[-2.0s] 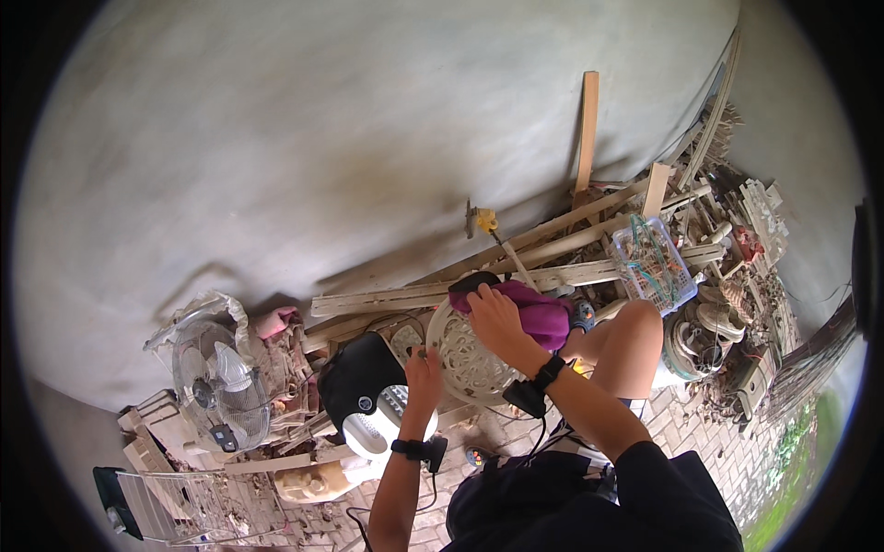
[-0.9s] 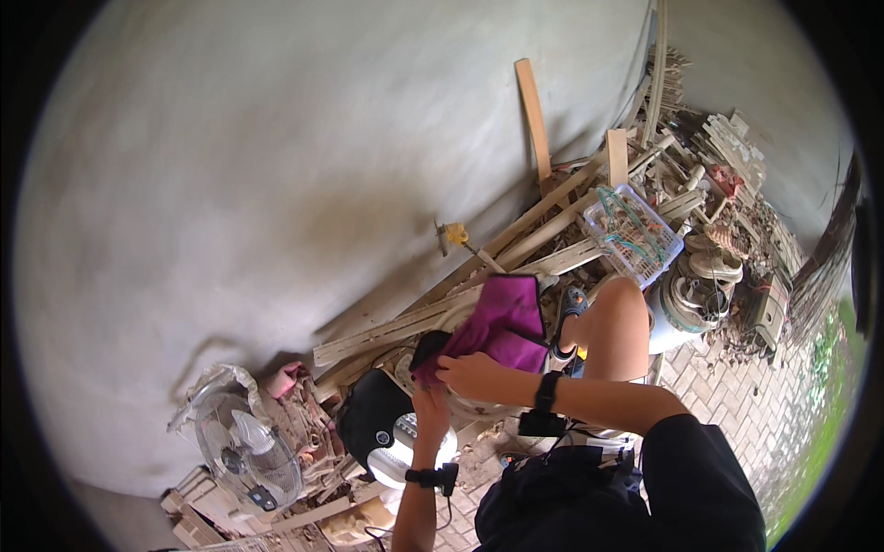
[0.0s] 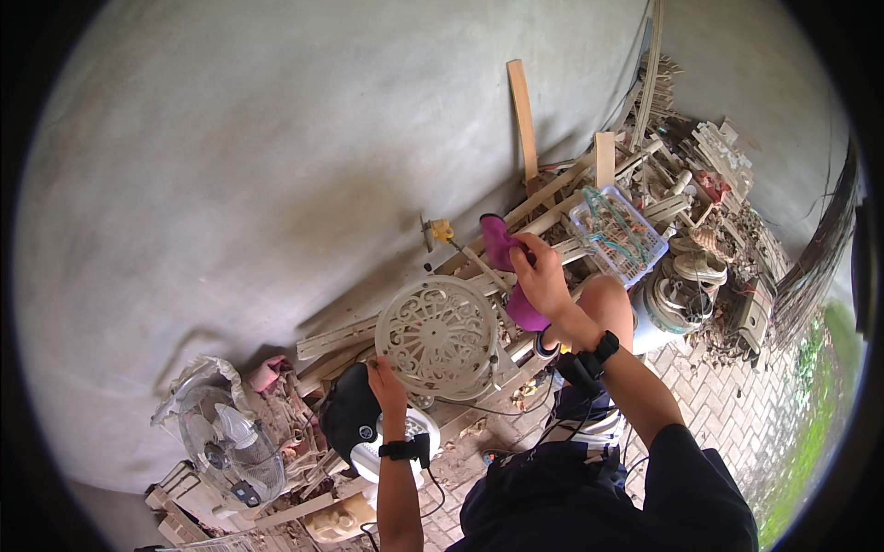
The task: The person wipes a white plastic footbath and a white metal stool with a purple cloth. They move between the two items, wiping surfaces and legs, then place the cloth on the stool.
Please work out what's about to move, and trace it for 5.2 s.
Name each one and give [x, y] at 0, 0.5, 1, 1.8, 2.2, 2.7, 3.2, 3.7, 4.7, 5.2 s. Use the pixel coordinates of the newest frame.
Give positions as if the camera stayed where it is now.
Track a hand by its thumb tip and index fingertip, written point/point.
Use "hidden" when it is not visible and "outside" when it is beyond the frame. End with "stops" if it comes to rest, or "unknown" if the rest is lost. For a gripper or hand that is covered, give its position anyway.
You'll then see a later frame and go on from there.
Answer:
purple and black cloth: [511, 265] [465, 296] [466, 289] [430, 283] [503, 287] [519, 299] [460, 270] [522, 297] [488, 285] [480, 284]
left hand: [379, 359]/[387, 362] [385, 363]/[390, 364] [413, 356]/[410, 360] [418, 362]/[413, 366] [418, 357]/[411, 360] [418, 358]/[412, 363] [421, 357]/[413, 363] [420, 359]/[413, 362] [421, 372]/[414, 375] [425, 372]/[416, 373]
right hand: [515, 248]/[513, 237] [472, 267]/[467, 258] [466, 299]/[465, 271] [430, 283]/[427, 277] [464, 272]/[462, 267] [485, 279]/[487, 274] [448, 269]/[452, 259] [486, 277]/[488, 267] [467, 280]/[468, 272] [453, 273]/[453, 265]

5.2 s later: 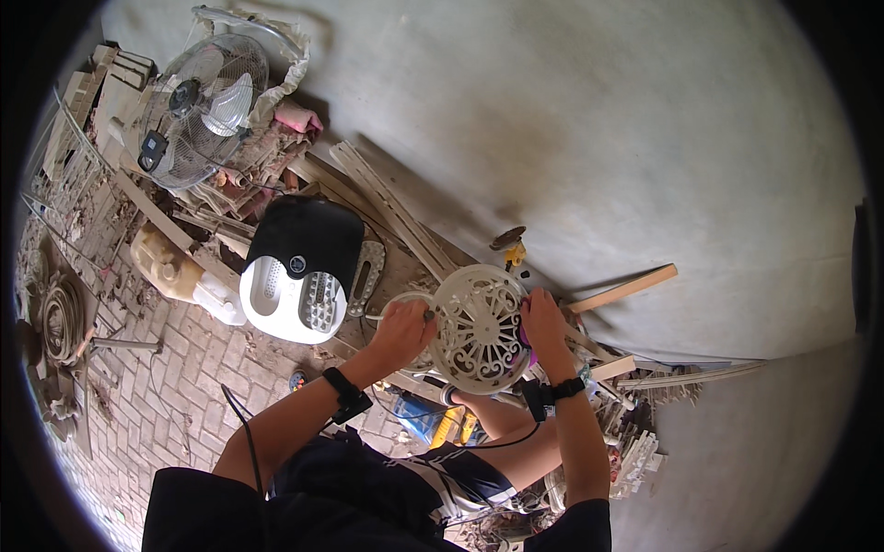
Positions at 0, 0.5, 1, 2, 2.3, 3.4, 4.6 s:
purple and black cloth: [525, 331] [541, 318] [508, 337] [513, 311] [500, 301] [511, 314] [541, 333]
left hand: [433, 322]/[426, 313] [434, 322]/[424, 313] [425, 318]/[417, 315] [408, 318]/[399, 312] [409, 318]/[402, 309] [425, 330]/[417, 324] [421, 324]/[415, 303]
right hand: [525, 302]/[532, 300] [506, 279]/[509, 276] [520, 308]/[523, 305] [467, 276]/[473, 271] [426, 291]/[429, 283] [454, 281]/[460, 275] [554, 299]/[557, 294]

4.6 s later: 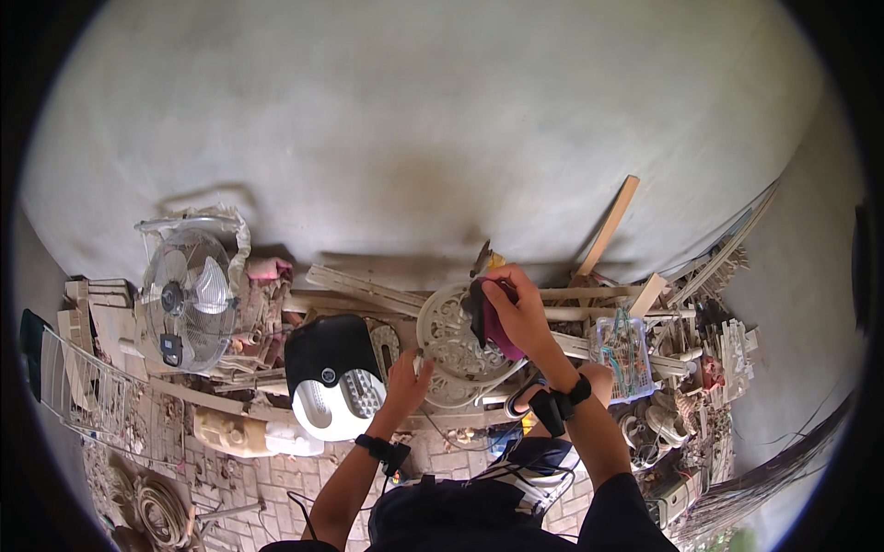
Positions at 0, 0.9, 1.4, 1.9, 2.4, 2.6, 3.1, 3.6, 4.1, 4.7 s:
purple and black cloth: [495, 315] [419, 355] [364, 365] [321, 373] [280, 255] [311, 255] [412, 333] [428, 338] [448, 351] [417, 368]
white ornate metal stool: [468, 333] [472, 311] stops
left hand: [430, 363]/[419, 352] [404, 381]/[399, 355] [342, 366]/[337, 352] [295, 379]/[286, 371] [271, 244]/[259, 237] [324, 269]/[310, 257] [429, 349]/[418, 327] [430, 351]/[419, 320] [444, 362]/[438, 339] [429, 374]/[426, 360]
right hand: [486, 285]/[488, 280] [391, 310]/[390, 298] [431, 344]/[434, 321] [439, 344]/[435, 318] [453, 368]/[437, 339] [450, 356]/[435, 330] [441, 339]/[433, 313] [440, 338]/[431, 313] [447, 338]/[437, 314] [438, 336]/[431, 312]

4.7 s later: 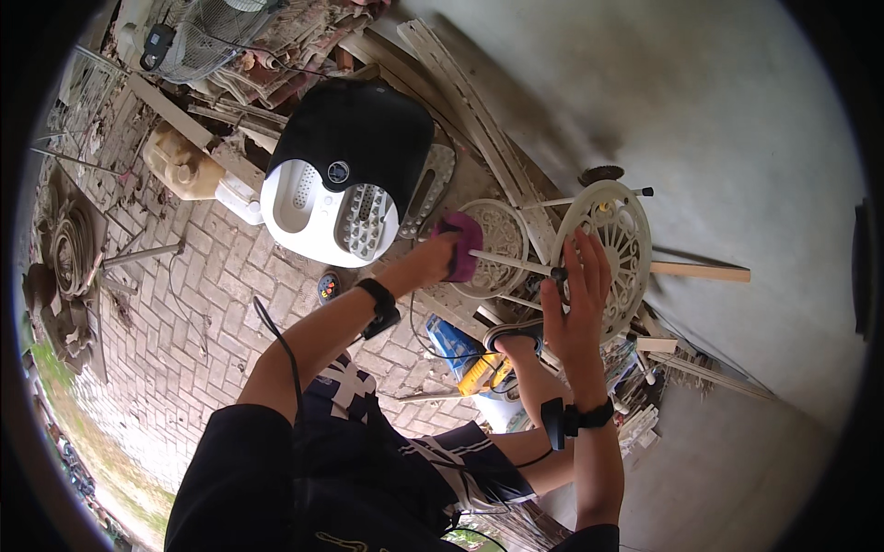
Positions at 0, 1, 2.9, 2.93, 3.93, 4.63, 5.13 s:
purple and black cloth: [457, 246] [474, 247] [538, 254] [534, 249] [530, 219] [530, 228] [667, 120]
white ornate metal stool: [608, 259] [608, 259] [608, 259] [608, 259] [608, 259] [608, 259] [590, 260]
left hand: [465, 266]/[474, 245] [499, 270]/[505, 254] [529, 252]/[555, 220] [520, 247]/[554, 214] [508, 224]/[572, 165] [534, 208]/[568, 194] [741, 47]/[751, 0]
right hand: [546, 281]/[566, 241] [596, 298]/[598, 273] [630, 297]/[612, 288] [632, 298]/[614, 289] [641, 300]/[624, 288] [624, 296]/[625, 297] [611, 293]/[584, 285]

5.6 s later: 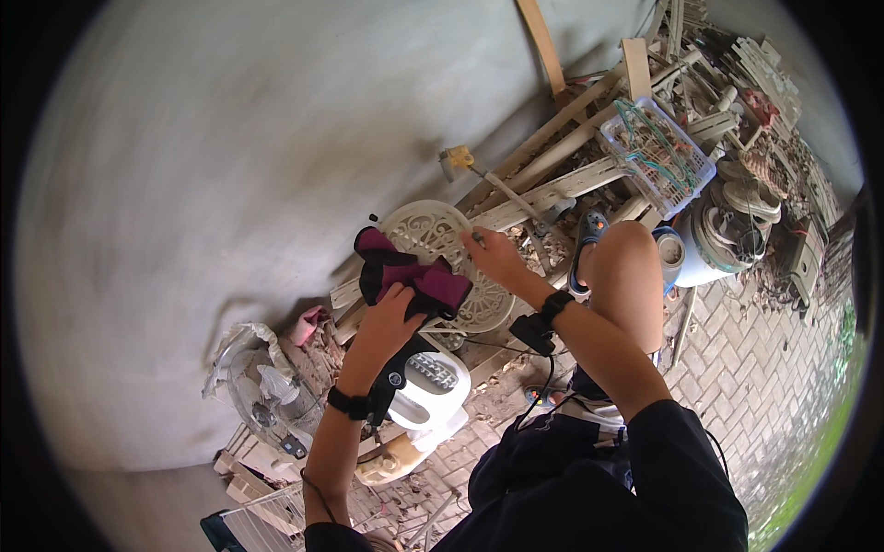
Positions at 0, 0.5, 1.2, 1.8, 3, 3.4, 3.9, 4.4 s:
purple and black cloth: [412, 279] [421, 261] [397, 279] [394, 275] [442, 210] [450, 233] [417, 275] [405, 278]
left hand: [423, 314]/[413, 291] [451, 294]/[449, 284] [407, 323]/[405, 313] [397, 319]/[391, 311] [465, 237]/[466, 223] [485, 280]/[485, 263] [419, 331]/[416, 319] [456, 329]/[431, 316]
right hand: [463, 234]/[471, 243] [464, 230]/[472, 243] [457, 238]/[468, 249] [473, 229]/[465, 252] [503, 229]/[476, 261] [526, 222]/[494, 232] [517, 220]/[493, 237] [494, 231]/[504, 217]

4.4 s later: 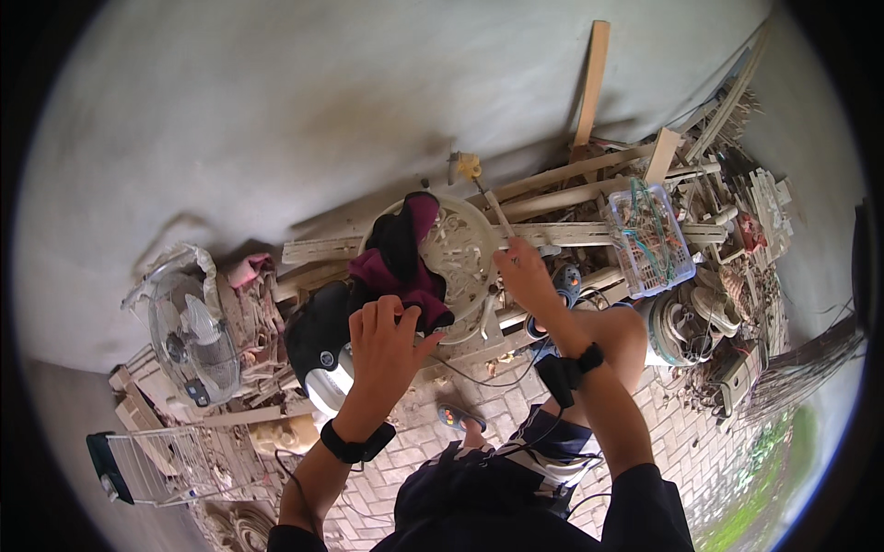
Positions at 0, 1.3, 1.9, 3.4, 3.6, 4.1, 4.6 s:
purple and black cloth: [401, 268] [403, 268] [399, 241] [456, 232] [454, 217] [399, 300] [285, 244]
left hand: [434, 337]/[415, 317] [464, 334]/[471, 312] [404, 298]/[411, 271] [446, 278]/[464, 247] [447, 254]/[459, 220] [384, 361]/[388, 332] [299, 305]/[281, 273]
right hand: [497, 253]/[508, 243] [481, 239]/[485, 218] [478, 243]/[476, 227] [482, 244]/[473, 233] [481, 245]/[472, 236] [478, 235]/[472, 226] [461, 246]/[479, 218]

